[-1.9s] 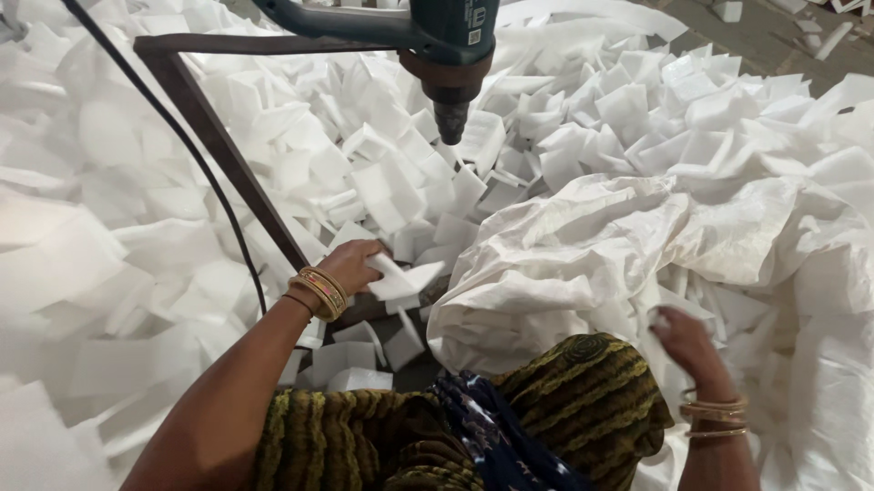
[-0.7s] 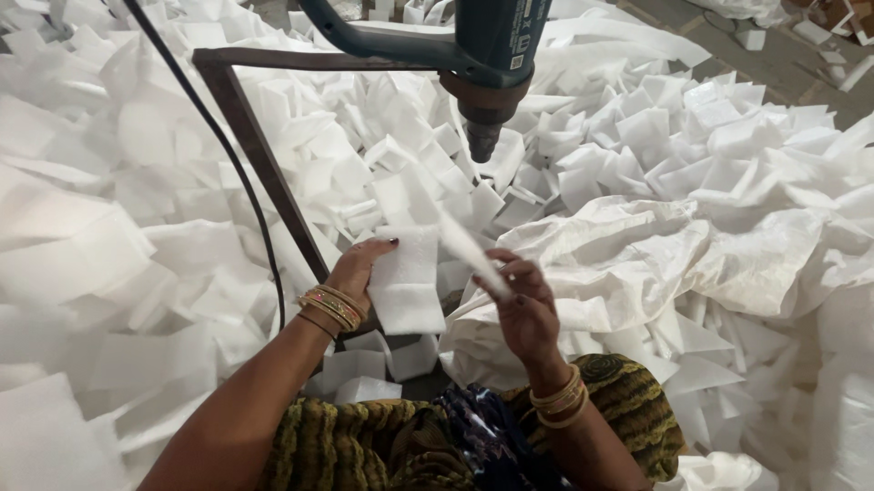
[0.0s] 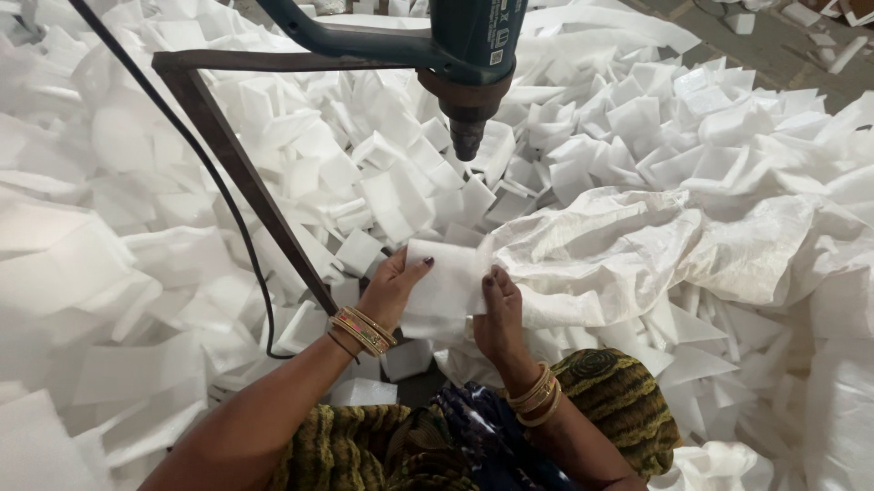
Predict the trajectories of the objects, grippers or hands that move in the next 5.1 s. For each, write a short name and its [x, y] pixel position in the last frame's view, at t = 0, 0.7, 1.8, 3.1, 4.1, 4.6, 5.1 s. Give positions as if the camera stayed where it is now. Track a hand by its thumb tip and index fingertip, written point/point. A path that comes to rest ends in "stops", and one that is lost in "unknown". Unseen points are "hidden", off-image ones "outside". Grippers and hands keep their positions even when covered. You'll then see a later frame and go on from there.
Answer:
folded white foam piece: [440, 286] [436, 286] [435, 276] [412, 281] [423, 253] [452, 257] [471, 230]
flat white foam square: [485, 265] [474, 273] [470, 257] [443, 264] [388, 232] [418, 249] [440, 228]
left hand: [429, 261]/[441, 255] [423, 258]/[434, 250] [424, 245]/[431, 237] [400, 255]/[399, 252] [371, 223]/[371, 216] [408, 224]/[413, 242] [424, 190]/[440, 200]
right hand: [487, 278]/[473, 275] [478, 276]/[473, 263] [526, 269]/[468, 228] [442, 305]/[449, 235] [430, 300]/[425, 277] [474, 249]/[466, 233] [487, 218]/[484, 208]

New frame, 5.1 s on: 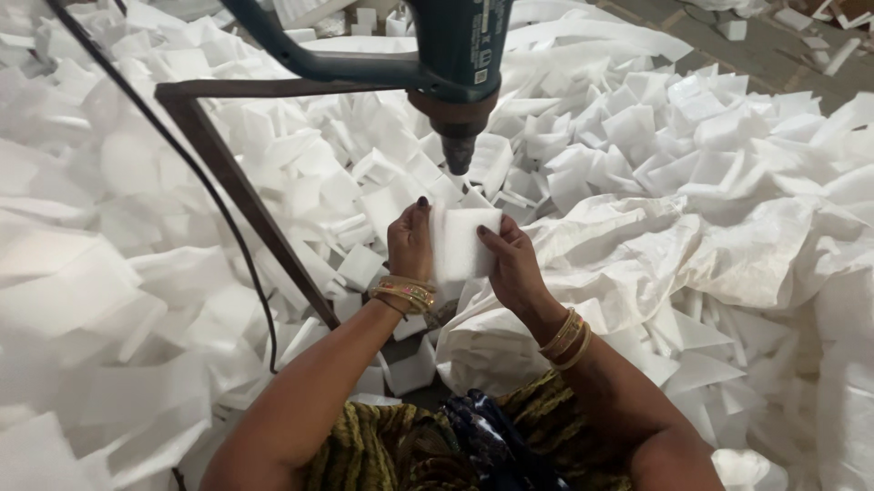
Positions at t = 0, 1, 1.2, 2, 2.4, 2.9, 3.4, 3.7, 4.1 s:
folded white foam piece: [468, 243] [458, 259] [452, 272] [461, 271] [470, 227] [471, 232] [465, 268] [464, 265] [484, 224]
flat white foam square: [437, 241] [428, 255] [422, 268] [423, 271] [436, 223] [438, 226] [429, 268] [430, 261] [442, 222]
left hand: [421, 205]/[437, 214] [417, 224]/[432, 231] [412, 235]/[423, 245] [423, 252]/[430, 241] [429, 210]/[432, 191] [431, 202]/[437, 196] [419, 235]/[420, 231] [422, 230]/[426, 226] [418, 189]/[427, 187]
right hand: [483, 231]/[480, 221] [468, 242]/[469, 232] [462, 256]/[460, 243] [473, 252]/[468, 245] [483, 210]/[476, 205] [487, 218]/[489, 207] [480, 257]/[482, 245] [480, 251]/[481, 239] [502, 211]/[503, 203]

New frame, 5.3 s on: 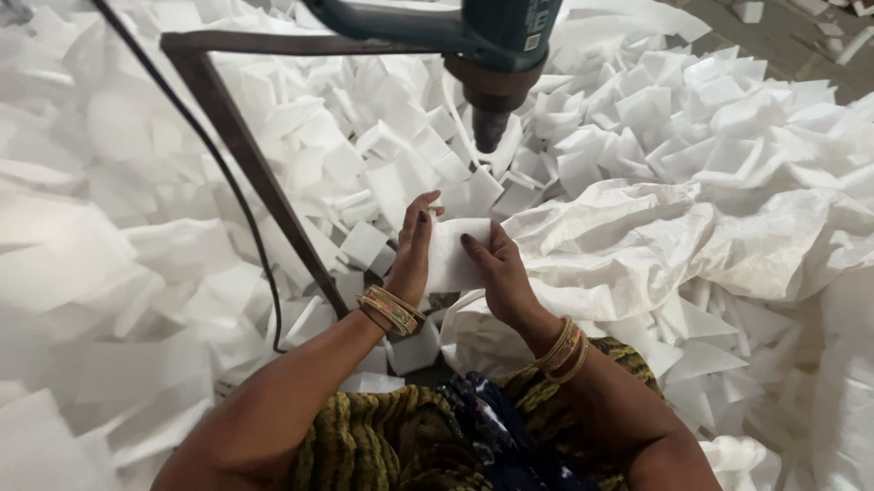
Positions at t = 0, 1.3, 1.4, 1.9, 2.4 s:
folded white foam piece: [459, 254] [457, 273] [457, 277] [442, 274] [439, 262]
flat white foam square: [430, 247] [426, 268] [425, 273] [406, 273] [401, 266]
left hand: [421, 212]/[437, 196] [435, 285]/[439, 224] [432, 278]/[440, 228] [408, 241]/[414, 230] [401, 238]/[421, 262]
right hand: [467, 236]/[461, 226] [482, 234]/[465, 228] [480, 235]/[465, 230] [481, 248]/[473, 221] [474, 269]/[468, 257]

